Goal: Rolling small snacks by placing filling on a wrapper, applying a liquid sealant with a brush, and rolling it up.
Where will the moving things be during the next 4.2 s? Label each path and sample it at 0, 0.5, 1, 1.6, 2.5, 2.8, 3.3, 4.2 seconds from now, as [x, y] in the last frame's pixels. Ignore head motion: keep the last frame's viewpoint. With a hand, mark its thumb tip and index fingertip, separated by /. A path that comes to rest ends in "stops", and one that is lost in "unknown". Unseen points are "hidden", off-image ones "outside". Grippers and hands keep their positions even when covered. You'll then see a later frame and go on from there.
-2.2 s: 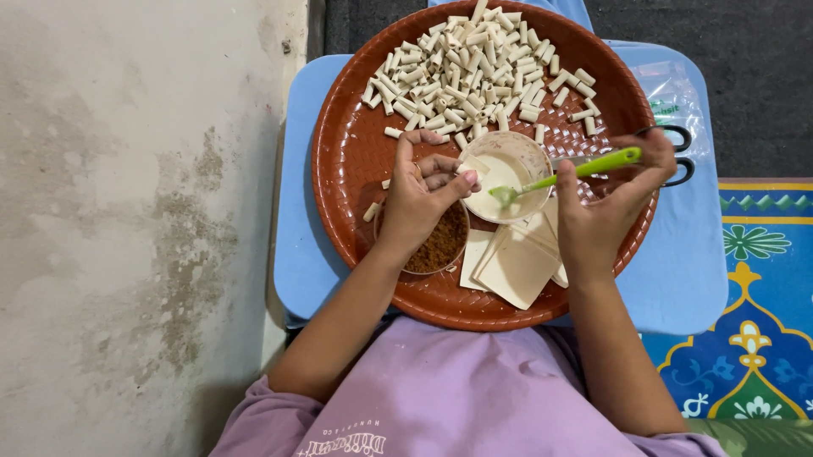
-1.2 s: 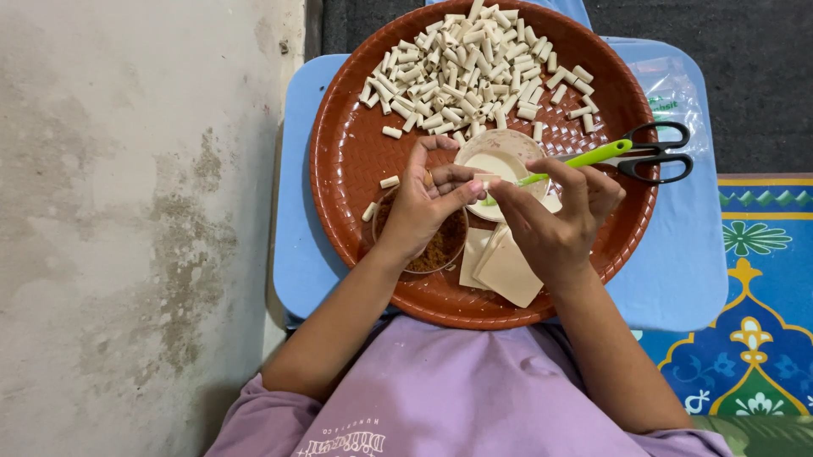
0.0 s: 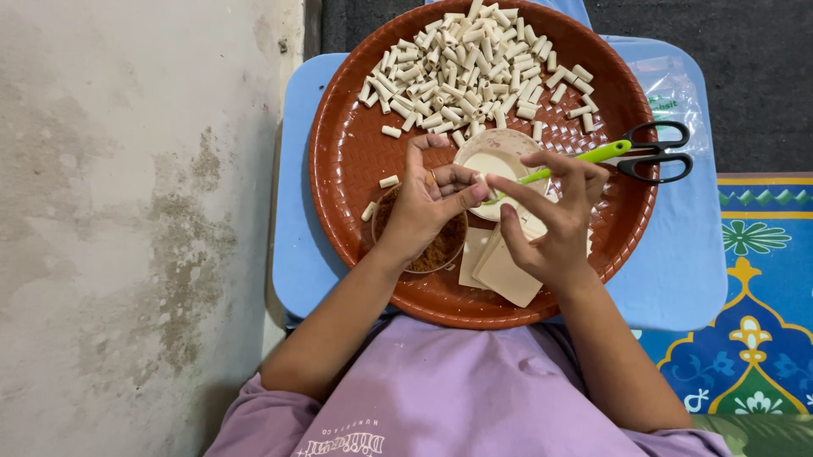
right hand: [497, 197]/[489, 179] [517, 195]/[483, 176] [531, 197]/[488, 192] [493, 196]/[497, 184] [494, 192]/[499, 185] [496, 191]/[501, 185] [495, 190]/[497, 189] [497, 198]/[550, 174]

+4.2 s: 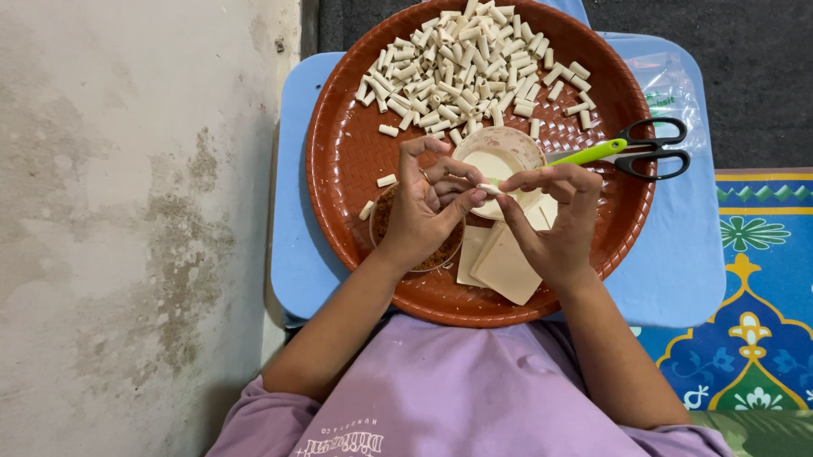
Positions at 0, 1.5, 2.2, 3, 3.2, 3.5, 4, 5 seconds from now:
cream wrapper strip: hidden [532, 232] [526, 203] [505, 183] [498, 180] [455, 155] [414, 142] [406, 147]
left hand: [479, 190]/[444, 147] [520, 248]/[521, 219] [497, 224]/[503, 214] [490, 200]/[490, 184] [482, 196]/[479, 180] [445, 180]/[424, 144] [412, 172]/[415, 153] [406, 171]/[405, 152]
right hand: [493, 196]/[545, 171] [571, 257]/[571, 217] [544, 214]/[515, 197] [555, 201]/[516, 215] [533, 239]/[509, 253] [521, 250]/[508, 254] [469, 202]/[463, 196] [431, 204]/[435, 197]

